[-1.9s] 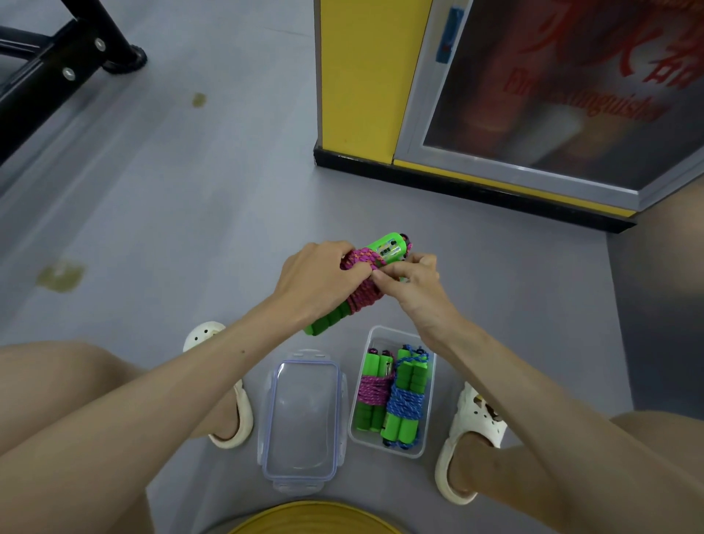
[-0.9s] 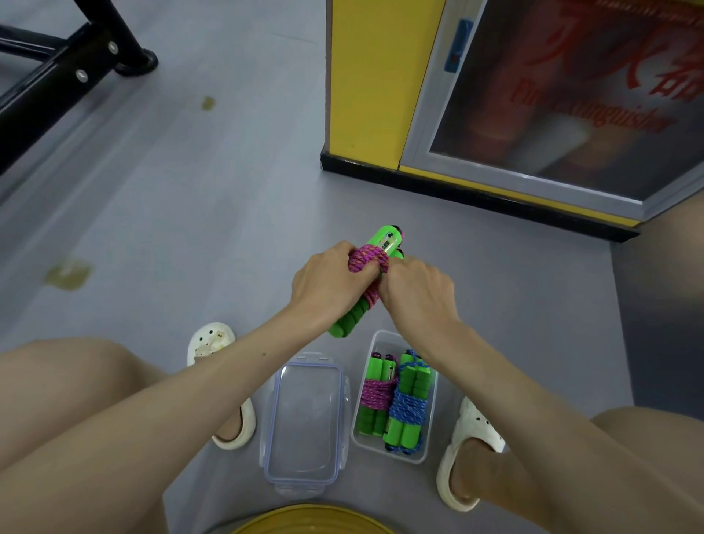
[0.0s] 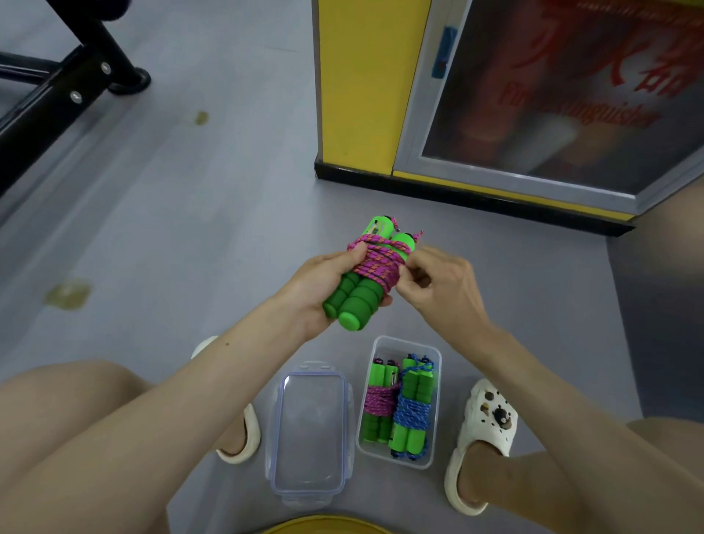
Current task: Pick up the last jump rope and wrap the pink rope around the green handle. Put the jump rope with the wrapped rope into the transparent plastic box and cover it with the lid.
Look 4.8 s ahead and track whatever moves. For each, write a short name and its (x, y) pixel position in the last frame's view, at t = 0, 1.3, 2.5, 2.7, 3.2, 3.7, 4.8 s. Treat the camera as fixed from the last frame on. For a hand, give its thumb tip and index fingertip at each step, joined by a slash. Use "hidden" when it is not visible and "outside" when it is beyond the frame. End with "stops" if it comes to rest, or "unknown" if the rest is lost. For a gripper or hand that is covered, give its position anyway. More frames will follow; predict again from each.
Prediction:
pink jump rope with green handles: (375, 268) (397, 228) (416, 346) (426, 359) (422, 366) (392, 383) (392, 391)
left hand: (369, 247)/(382, 265) (388, 214)/(399, 231) (417, 335)/(411, 322) (398, 346)/(386, 320) (402, 353)/(405, 355) (384, 400)/(373, 381) (401, 394)/(385, 355)
right hand: (403, 263)/(409, 278) (417, 230)/(420, 256) (420, 307)/(422, 320) (419, 342)/(430, 334) (409, 378)/(415, 349) (425, 411)/(416, 398) (402, 372)/(394, 367)

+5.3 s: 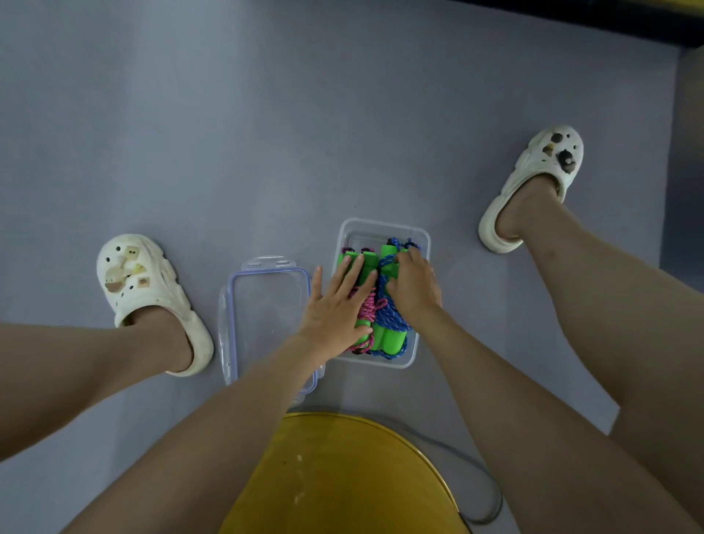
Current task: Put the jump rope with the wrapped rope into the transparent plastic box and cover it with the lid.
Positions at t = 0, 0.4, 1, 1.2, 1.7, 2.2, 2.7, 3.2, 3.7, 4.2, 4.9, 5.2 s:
pink jump rope with green handles: (359, 301) (360, 298) (357, 297) (364, 291) (364, 291) (364, 291) (377, 260) (376, 261) (371, 259) (378, 270) (380, 279) (380, 279)
transparent plastic box: (380, 293) (380, 293) (380, 293) (380, 293) (389, 295) (359, 272) (352, 277) (359, 273) stops
left hand: (370, 322)/(373, 264) (372, 318)/(374, 261) (374, 321)/(375, 261) (338, 285)/(322, 253) (336, 273)/(338, 264) (319, 281)/(304, 265) (314, 283)/(305, 253) (308, 269)/(308, 258) (306, 275)/(296, 251) (320, 307)/(334, 259) (321, 328)/(330, 283) (345, 312)/(335, 270)
right hand: (394, 279)/(397, 260) (376, 294)/(394, 259) (380, 287)/(394, 256) (383, 277)/(399, 244) (436, 243)/(441, 253) (363, 334)/(356, 343) (391, 263)/(391, 259) (380, 252)/(392, 248) (356, 279)/(359, 226) (357, 303)/(364, 245) (363, 301)/(363, 238) (363, 304)/(366, 237)

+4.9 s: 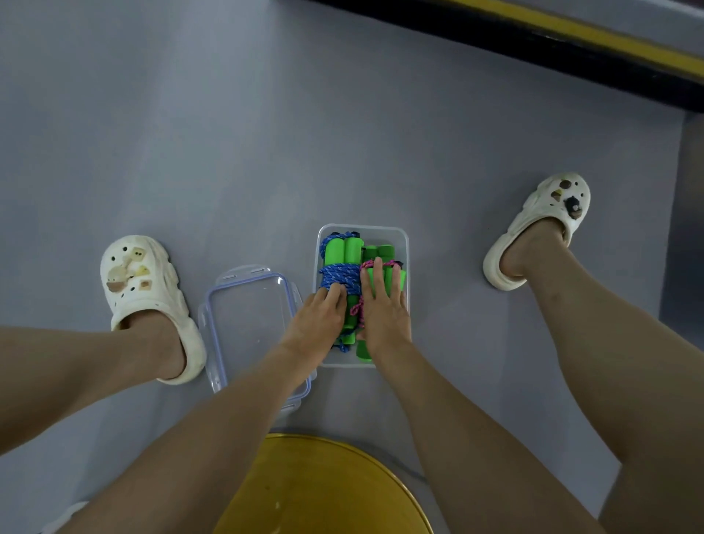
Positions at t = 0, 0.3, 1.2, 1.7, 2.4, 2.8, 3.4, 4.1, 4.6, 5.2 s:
clear lid with blue seal: (256, 338) (256, 338) (263, 353) (240, 281) (356, 307) (364, 305) (361, 301) stops
left hand: (317, 349)/(331, 304) (343, 336)/(338, 292) (257, 286)/(260, 275) (255, 217)/(262, 211) (347, 315)/(328, 284) (318, 279)/(318, 289) (321, 267)/(319, 272) (322, 241)/(320, 226) stops
right hand: (362, 326)/(369, 263) (362, 329)/(371, 263) (361, 325)/(371, 261) (353, 297)/(374, 299) (393, 309)/(388, 294) (406, 322)/(406, 314) (411, 293)/(411, 303) (413, 248)/(404, 228) (414, 248)/(408, 228) (381, 259)/(379, 212)

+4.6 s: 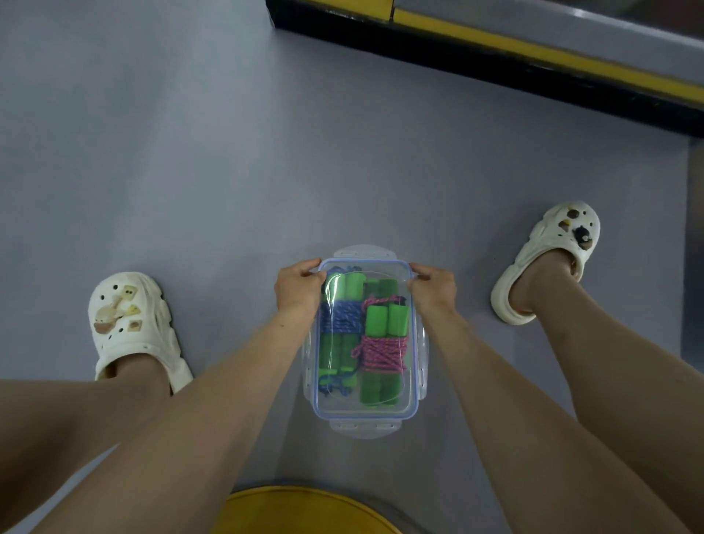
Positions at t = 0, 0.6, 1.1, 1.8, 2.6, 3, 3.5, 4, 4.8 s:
transparent plastic box: (366, 344) (364, 343) (364, 346) (365, 345) (326, 335) (343, 339) (345, 338) (340, 340) (338, 341)
clear lid with blue seal: (366, 340) (364, 340) (364, 343) (365, 341) (326, 331) (343, 335) (346, 335) (341, 337) (339, 338)
left hand: (322, 274)/(317, 259) (322, 274)/(322, 260) (346, 264)/(345, 252) (350, 263)/(359, 247) (312, 267)/(288, 255) (306, 284)/(284, 285) (307, 285)/(285, 280) (360, 292)/(375, 279) (393, 296)/(392, 293)
right hand: (418, 283)/(411, 261) (384, 294)/(380, 246) (352, 305)/(374, 250) (349, 303)/(387, 239) (381, 344)/(393, 348) (409, 312)/(413, 310) stops

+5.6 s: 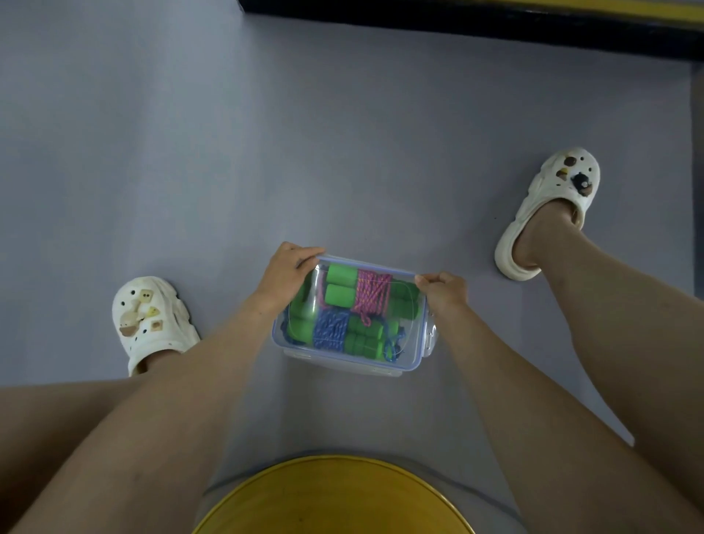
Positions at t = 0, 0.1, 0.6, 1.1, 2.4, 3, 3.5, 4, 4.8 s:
transparent plastic box: (354, 316) (355, 317) (355, 319) (345, 320) (351, 336) (353, 335) (357, 340) (357, 343) (354, 325)
clear lid with blue seal: (354, 313) (355, 314) (355, 316) (345, 318) (351, 334) (353, 334) (357, 339) (357, 342) (354, 323)
left hand: (314, 259)/(320, 251) (314, 260)/(321, 258) (343, 264)/(338, 254) (300, 296)/(290, 299) (323, 256)/(327, 253) (351, 256)/(351, 252) (384, 266)/(387, 260) (392, 267)/(383, 264) (299, 281)/(300, 285)
right hand: (415, 278)/(420, 281) (416, 278)/(421, 282) (414, 280)/(419, 282) (402, 284)/(405, 295) (401, 277)/(405, 280) (403, 274)/(407, 278) (403, 274)/(406, 276) (403, 276)/(406, 279) (404, 279)/(409, 288)

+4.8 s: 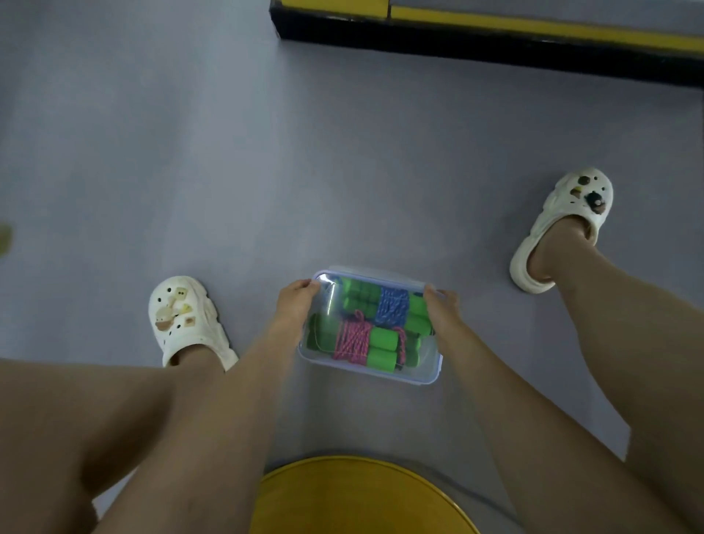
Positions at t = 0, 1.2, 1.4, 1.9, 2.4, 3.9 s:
transparent plastic box: (373, 328) (374, 330) (373, 329) (373, 329) (371, 329) (359, 243)
clear lid with blue seal: (373, 326) (374, 328) (373, 327) (373, 327) (371, 326) (359, 241)
left hand: (323, 284)/(322, 288) (340, 271)/(326, 279) (337, 268)/(328, 276) (361, 279)/(358, 269) (359, 275)/(357, 270) (327, 265)/(318, 259)
right hand: (422, 286)/(426, 295) (420, 283)/(422, 298) (425, 285)/(432, 300) (405, 288)/(408, 281) (409, 283)/(417, 273) (367, 273)/(386, 269)

